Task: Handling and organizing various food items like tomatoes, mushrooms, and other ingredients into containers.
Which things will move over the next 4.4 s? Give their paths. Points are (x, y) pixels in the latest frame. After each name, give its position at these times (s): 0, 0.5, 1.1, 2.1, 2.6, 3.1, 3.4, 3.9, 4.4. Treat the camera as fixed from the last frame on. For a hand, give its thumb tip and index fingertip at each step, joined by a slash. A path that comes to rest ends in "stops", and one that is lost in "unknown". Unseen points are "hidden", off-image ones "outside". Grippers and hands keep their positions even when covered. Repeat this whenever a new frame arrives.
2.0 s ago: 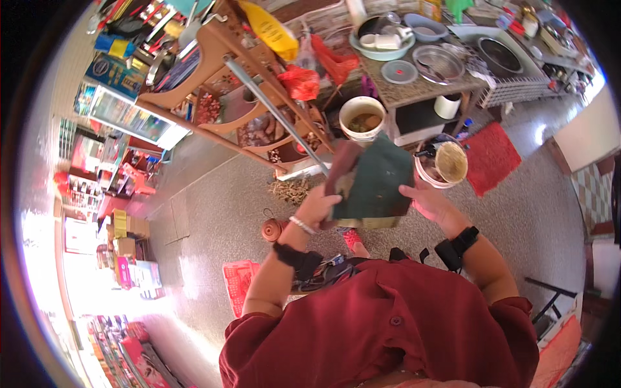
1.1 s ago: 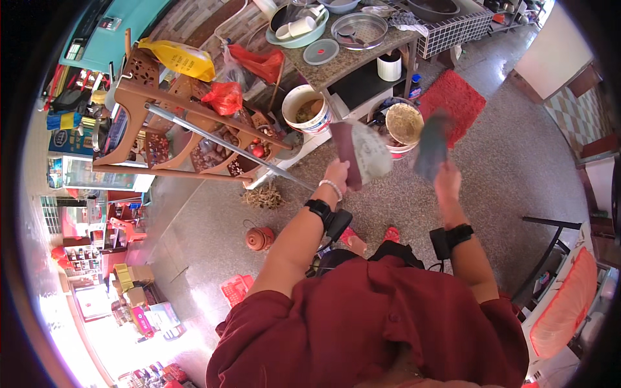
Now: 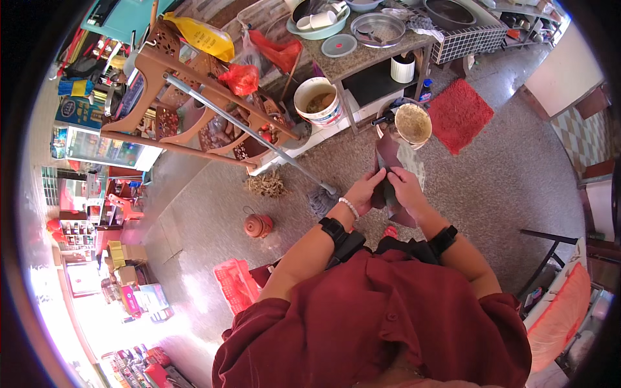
maroon sandpaper sheet with tan printed backing: (392, 175) (399, 183) (382, 180) (396, 174) (370, 163) (375, 181) (371, 180) (371, 158) (372, 168)
torn dark green sandpaper sheet: (379, 192) (377, 192) hidden hidden hidden hidden (422, 174) hidden hidden
left hand: (384, 170)/(389, 172) (379, 167)/(384, 175) (377, 178)/(383, 165) (373, 169)/(381, 166) (355, 168)/(359, 166) (351, 166)/(342, 155) (343, 167)/(342, 158) (364, 162)/(365, 151) (343, 159)/(350, 151)
right hand: (387, 176)/(383, 174) (403, 173)/(411, 160) (396, 169)/(389, 159) (403, 162)/(401, 143) (380, 204)/(375, 169) (407, 167)/(399, 159) (417, 159)/(411, 155) (384, 167)/(385, 140) (397, 156)/(410, 138)

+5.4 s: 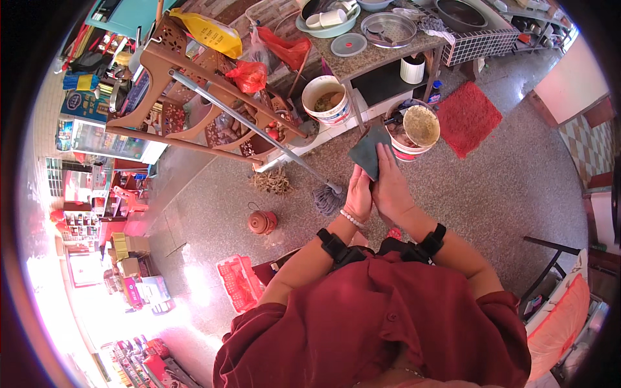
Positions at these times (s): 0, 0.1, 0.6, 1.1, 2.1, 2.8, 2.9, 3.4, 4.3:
maroon sandpaper sheet with tan printed backing: (374, 182) (370, 187) (365, 197) (361, 209) (357, 197) (375, 161) (375, 155) (386, 162) (360, 207)
torn dark green sandpaper sheet: (370, 152) (365, 155) (367, 161) (380, 180) (377, 177) (377, 170) (376, 171) (386, 169) (379, 174)
left hand: (365, 168)/(368, 150) (360, 166)/(362, 149) (358, 164)/(358, 151) (342, 165)/(347, 154) (341, 162)/(342, 156) (345, 165)/(345, 166) (344, 165)/(344, 165) (346, 172)/(355, 171) (339, 160)/(338, 150)
right hand: (375, 174)/(383, 145) (376, 173)/(386, 144) (372, 186)/(373, 155) (406, 168)/(399, 149) (408, 162)/(401, 154) (409, 162)/(402, 164) (407, 162)/(402, 164) (427, 157)/(421, 157) (406, 175)/(400, 157)

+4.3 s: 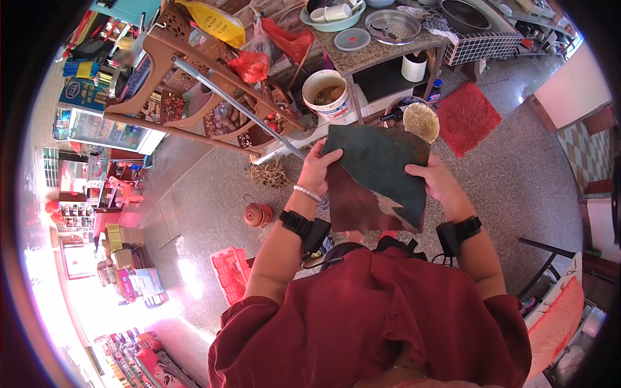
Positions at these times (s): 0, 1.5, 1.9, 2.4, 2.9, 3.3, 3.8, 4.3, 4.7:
maroon sandpaper sheet with tan printed backing: (361, 199) (383, 188) (376, 179) (374, 179) (379, 176) (386, 183) (381, 180) (369, 178) (361, 185)
torn dark green sandpaper sheet: (381, 167) (418, 213) (410, 201) (412, 200) (417, 198) (409, 197) (400, 197) (392, 197) hidden
left hand: (341, 150)/(341, 141) (348, 174)/(357, 169) (346, 171)/(344, 158) (349, 176)/(352, 165) (353, 168)/(357, 164) (320, 169)/(320, 167) (338, 162)/(346, 167) (324, 158)/(353, 156) (341, 165)/(352, 163)
right hand: (408, 168)/(403, 151) (420, 174)/(420, 180) (422, 164)/(411, 154) (411, 172)/(402, 164) (411, 173)/(403, 160) (423, 181)/(414, 171) (413, 176)/(406, 173) (396, 182)/(389, 171) (388, 199)/(373, 188)

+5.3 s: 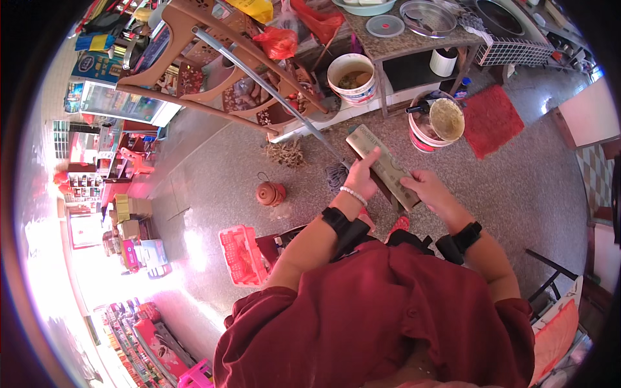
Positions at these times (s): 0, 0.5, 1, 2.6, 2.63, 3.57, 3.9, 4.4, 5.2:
maroon sandpaper sheet with tan printed backing: (384, 169) (380, 161) (386, 171) (382, 175) (382, 177) (375, 195) (369, 183) (382, 170) (367, 184)
left hand: (377, 150)/(385, 148) (381, 155)/(391, 155) (388, 163)/(389, 168) (356, 173)/(357, 171) (354, 173)/(356, 171) (347, 198)/(351, 190) (366, 191)/(365, 181) (376, 169)/(378, 168) (354, 162)/(363, 161)
right hand: (403, 180)/(400, 182) (393, 183)/(402, 171) (394, 179)/(399, 183) (418, 172)/(411, 169) (418, 173)/(411, 170) (403, 188)/(400, 181) (397, 165)/(394, 161) (396, 172)/(397, 175) (385, 194)/(389, 201)

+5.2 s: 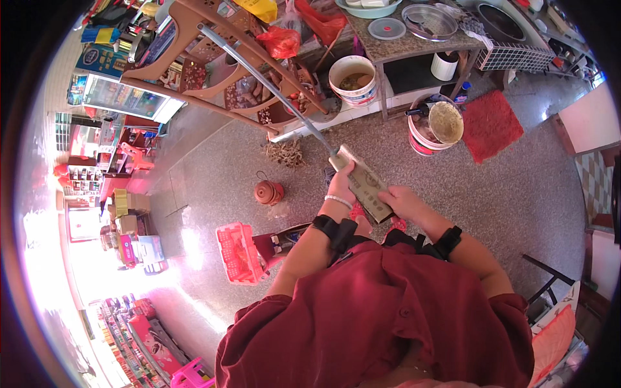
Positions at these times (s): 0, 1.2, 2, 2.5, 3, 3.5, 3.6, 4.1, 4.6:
maroon sandpaper sheet with tan printed backing: (362, 184) (374, 174) (380, 173) (331, 158) (361, 128) (347, 118) (344, 117) (332, 112) (331, 111)
left hand: (350, 163)/(359, 161) (375, 178)/(374, 178) (354, 191)/(357, 190) (305, 165)/(306, 167) (276, 152)/(280, 156) (290, 154)/(291, 156) (296, 148)/(298, 149) (310, 132)/(309, 132) (315, 124)/(315, 122)
right hand: (379, 194)/(384, 202) (384, 185)/(382, 189) (392, 163)/(390, 163) (358, 141)/(355, 143) (375, 126)/(377, 127) (356, 122)/(357, 122) (353, 120)/(353, 121) (342, 112)/(343, 112) (339, 111)/(339, 112)

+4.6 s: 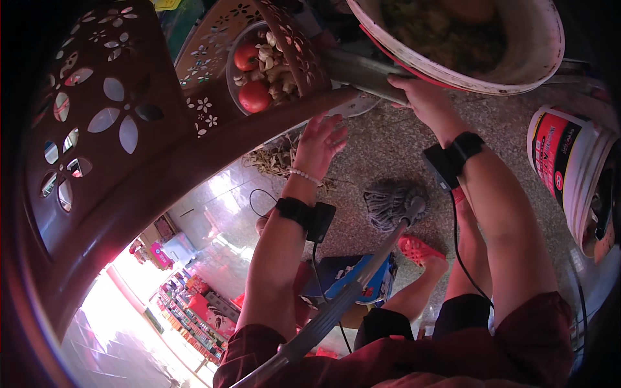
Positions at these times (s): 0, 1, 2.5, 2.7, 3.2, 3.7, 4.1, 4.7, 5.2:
maroon sandpaper sheet with tan printed backing: (367, 76) (359, 71) (347, 66) (345, 65) hidden hidden hidden hidden hidden
left hand: (330, 124)/(328, 110) (328, 113)/(329, 103) (307, 98)/(317, 86) (310, 105)/(314, 97) (308, 108)/(301, 105) (308, 109)/(302, 105) (314, 108)/(307, 102) (332, 127)/(327, 120) (347, 105)/(344, 98)
right hand: (391, 77)/(389, 74) (379, 67)/(379, 67) (363, 50)/(358, 39) (359, 47)/(358, 40) (345, 53)/(343, 40) (358, 53)/(362, 38) (329, 47)/(346, 44) (331, 39)/(343, 38) (328, 40)/(338, 42)

